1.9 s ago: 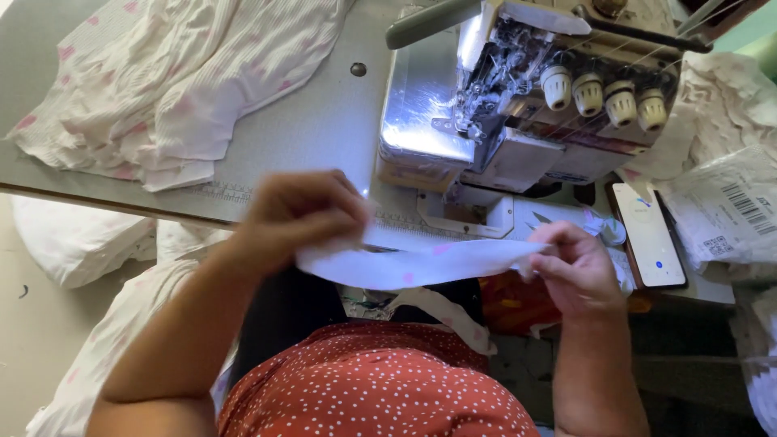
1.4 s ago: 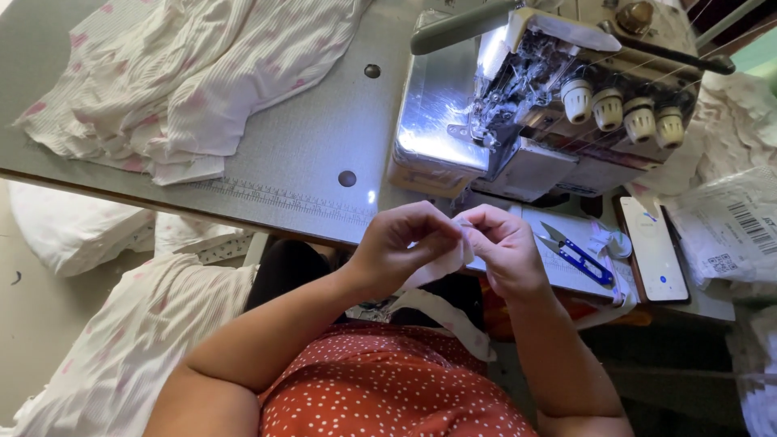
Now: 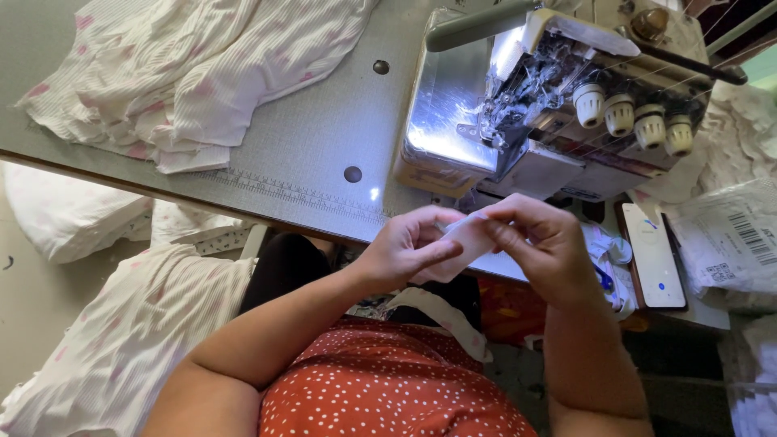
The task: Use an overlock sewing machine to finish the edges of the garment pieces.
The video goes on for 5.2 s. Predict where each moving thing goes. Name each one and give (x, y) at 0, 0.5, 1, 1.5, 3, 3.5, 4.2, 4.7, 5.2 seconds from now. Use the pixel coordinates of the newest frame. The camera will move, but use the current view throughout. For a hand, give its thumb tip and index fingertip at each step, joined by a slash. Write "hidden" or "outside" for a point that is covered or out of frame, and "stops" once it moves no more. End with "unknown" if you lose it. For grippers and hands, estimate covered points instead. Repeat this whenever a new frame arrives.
narrow white ribbed fabric strip with pink hearts: (461, 246) (469, 244) (477, 163) (495, 152) (530, 179) (501, 259) (404, 180) (485, 252) (476, 230)
white ribbed garment piece with pink hearts: (237, 73) (237, 73) (237, 73) (237, 73) (237, 73) (219, 64) (308, 62) (406, 177) (403, 145)
left hand: (458, 243)/(465, 219) (453, 246)/(460, 250) (448, 155)/(450, 139) (464, 156)/(473, 149) (420, 224)/(430, 223) (165, 36)/(171, 55) outside (433, 112)/(432, 105) (475, 100)/(483, 83)
right hand: (483, 222)/(477, 222) (500, 208)/(495, 207) (526, 179)/(527, 170) (526, 161)/(550, 144) (523, 174)/(514, 186) (496, 217)/(500, 205) (381, 164)/(368, 160) (496, 204)/(504, 180) (479, 184)/(482, 159)

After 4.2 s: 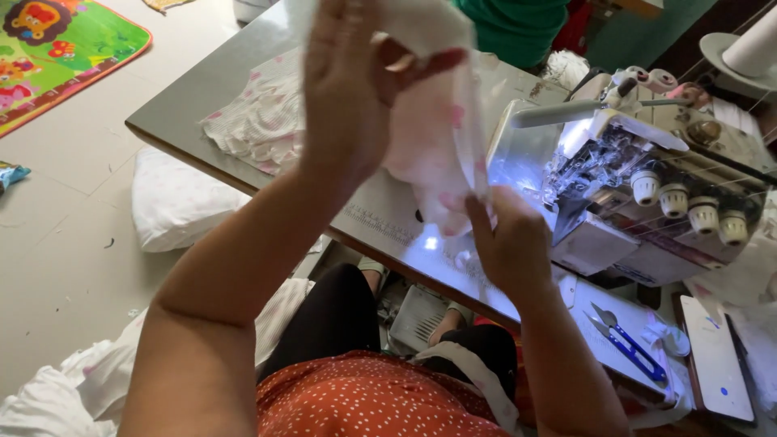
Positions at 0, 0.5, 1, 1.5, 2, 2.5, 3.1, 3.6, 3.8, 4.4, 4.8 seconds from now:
narrow white ribbed fabric strip with pink hearts: (483, 216) (537, 301) (532, 279) (526, 280) (541, 307) (524, 324) (496, 298) (505, 301) (509, 314) (510, 303) (499, 303)
white ribbed garment piece with pink hearts: (431, 121) (471, 226) (471, 200) (473, 193) (465, 202) stops
left hand: (364, 7)/outside (508, 174)/(507, 170) (544, 172)/(552, 160) (512, 238)/(498, 241) (505, 222)/(509, 197) (501, 314)/(491, 311) (509, 280)/(493, 282) (513, 306)/(502, 282) (509, 298)/(522, 275) (518, 290)/(513, 292) (518, 273)/(512, 281)
right hand: (470, 198)/(454, 198) (553, 260)/(562, 241) (539, 240)/(544, 219) (534, 241)/(525, 228) (550, 281)/(543, 267) (546, 302)/(547, 292) (512, 288)/(512, 282) (528, 296)/(529, 289) (536, 296)/(534, 286) (547, 280)/(542, 272) (516, 290)/(524, 282)

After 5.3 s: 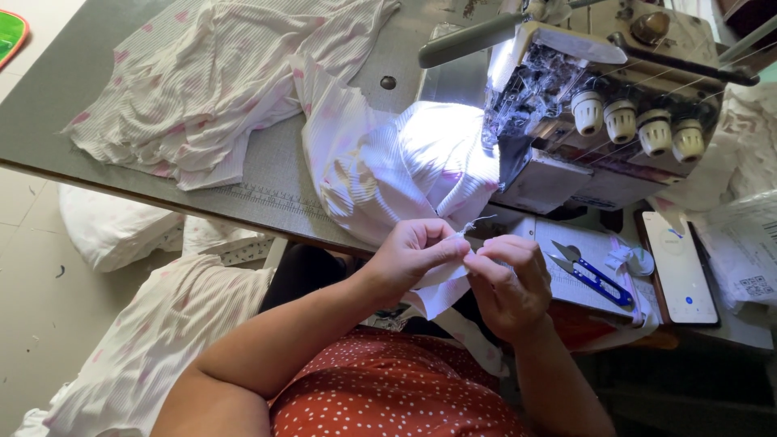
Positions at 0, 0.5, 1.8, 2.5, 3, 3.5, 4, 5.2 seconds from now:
narrow white ribbed fabric strip with pink hearts: (442, 282) (447, 284) (464, 269) (474, 196) (474, 195) (498, 177) (479, 172) (476, 160)
white ribbed garment piece with pink hearts: (401, 164) (401, 164) (401, 164) (393, 192) (392, 195) (397, 196) (399, 191) (399, 189)
left hand: (468, 243)/(461, 252) (463, 252)/(467, 252) (463, 239)/(465, 237) (481, 155)/(483, 155) (482, 165)/(481, 157) (478, 165)/(479, 158) (476, 170)/(486, 149) (483, 130)/(476, 135)
right hand: (466, 259)/(464, 256) (467, 262)/(470, 259) (480, 262)/(493, 267) (476, 206)/(502, 199) (480, 202)/(506, 183) (536, 183)/(540, 175) (481, 207)/(481, 179) (480, 204)/(482, 175)

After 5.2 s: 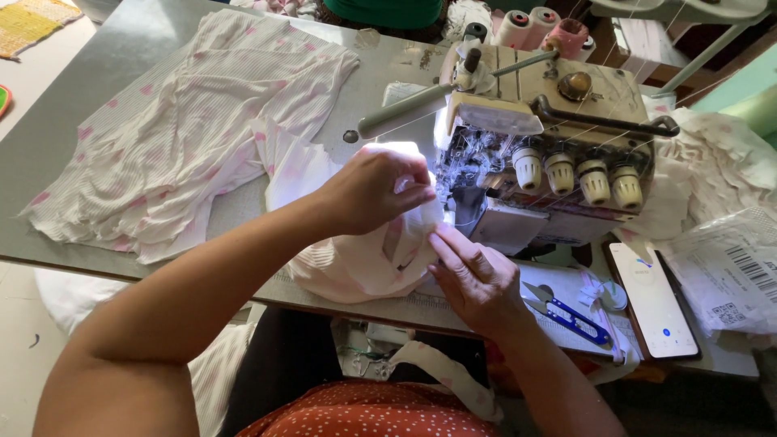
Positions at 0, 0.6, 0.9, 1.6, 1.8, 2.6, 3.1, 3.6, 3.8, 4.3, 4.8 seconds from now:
narrow white ribbed fabric strip with pink hearts: (425, 221) (420, 218) (421, 224) (428, 220) (425, 224) (418, 239) (417, 239) (433, 238) (437, 233) (437, 220) (439, 235)
white ribbed garment piece with pink hearts: (358, 249) (355, 247) (357, 246) (360, 241) (357, 256) (324, 221) (325, 220) (321, 228) (331, 215) (363, 287) (340, 241)
left hand: (429, 191)/(424, 195) (425, 190)/(424, 183) (427, 190)/(426, 181) (430, 185)/(436, 156) (429, 195)/(429, 169) (360, 252)/(372, 239) (369, 240)/(383, 229) (418, 245)/(428, 223) (424, 244)/(426, 236) (426, 230)/(433, 219) (424, 262)/(436, 241)
right hand: (432, 264)/(429, 237) (435, 262)/(427, 237) (437, 261)/(432, 236) (430, 248)/(437, 209) (432, 250)/(439, 210) (426, 233)/(429, 226) (423, 233)/(426, 230) (433, 249)/(435, 249) (396, 278)/(412, 277) (438, 289)/(448, 294) (424, 284)/(438, 290)

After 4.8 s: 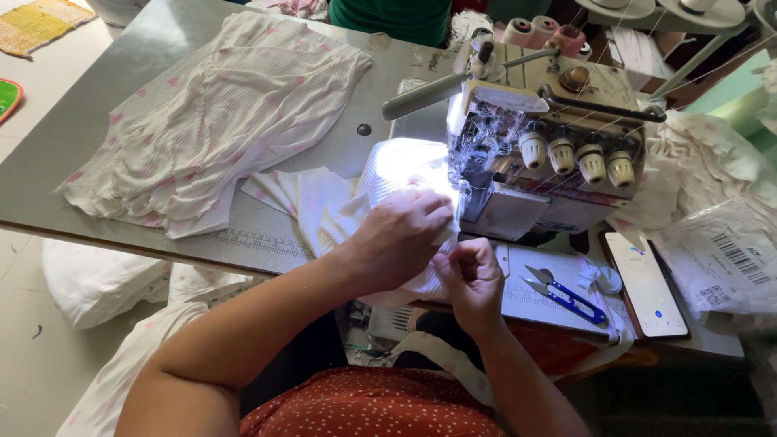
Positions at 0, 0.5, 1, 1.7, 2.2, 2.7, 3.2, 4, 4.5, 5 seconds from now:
narrow white ribbed fabric strip with pink hearts: (452, 212) (451, 210) (450, 204) (444, 226) (453, 204) (425, 196) (427, 215) (431, 190) (448, 233) (449, 248)
white ribbed garment piece with pink hearts: (364, 212) (364, 213) (360, 203) (363, 209) (361, 200) (368, 228) (367, 236) (372, 235) (372, 235) (356, 204)
left hand: (438, 237)/(449, 217) (453, 267)/(450, 223) (443, 219)/(440, 210) (442, 244)/(443, 237) (454, 225)/(451, 202) (375, 180)/(394, 173) (396, 201)/(406, 197) (388, 179)/(391, 170) (433, 275)/(444, 260) (439, 232)/(434, 182)
right hand: (437, 259)/(449, 264) (447, 257)/(458, 260) (470, 209)/(472, 185) (472, 216)/(454, 212) (484, 211)/(470, 200) (441, 217)/(435, 200) (457, 230)/(454, 211) (462, 209)/(465, 192) (437, 301)/(439, 298) (450, 309)/(441, 303)

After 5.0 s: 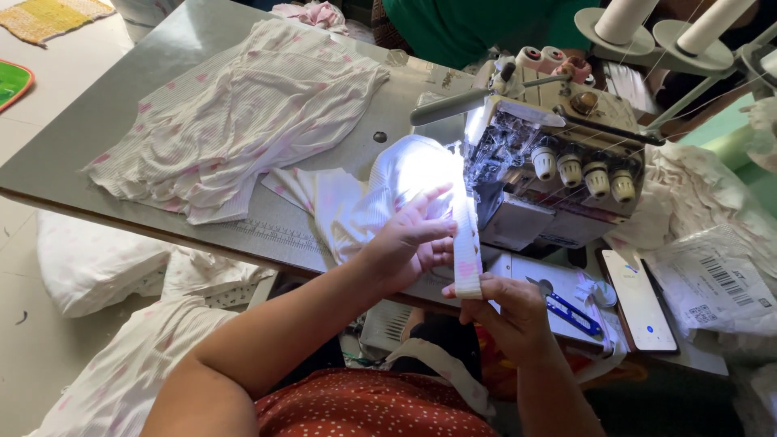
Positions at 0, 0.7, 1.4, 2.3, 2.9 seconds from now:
narrow white ribbed fabric strip with pink hearts: (466, 243) (464, 239) (455, 221) (453, 242) (462, 238)
white ribbed garment piece with pink hearts: (376, 200) (383, 223) (385, 221) (390, 232) (402, 221)
left hand: (457, 228)/(451, 185) (385, 173)/(397, 167) (352, 221)/(339, 229) (420, 301)/(417, 298) (395, 290)/(399, 291)
right hand: (465, 299)/(457, 293) (465, 301)/(453, 289) (464, 271)/(449, 260) (424, 312)/(428, 307) (437, 301)/(430, 284)

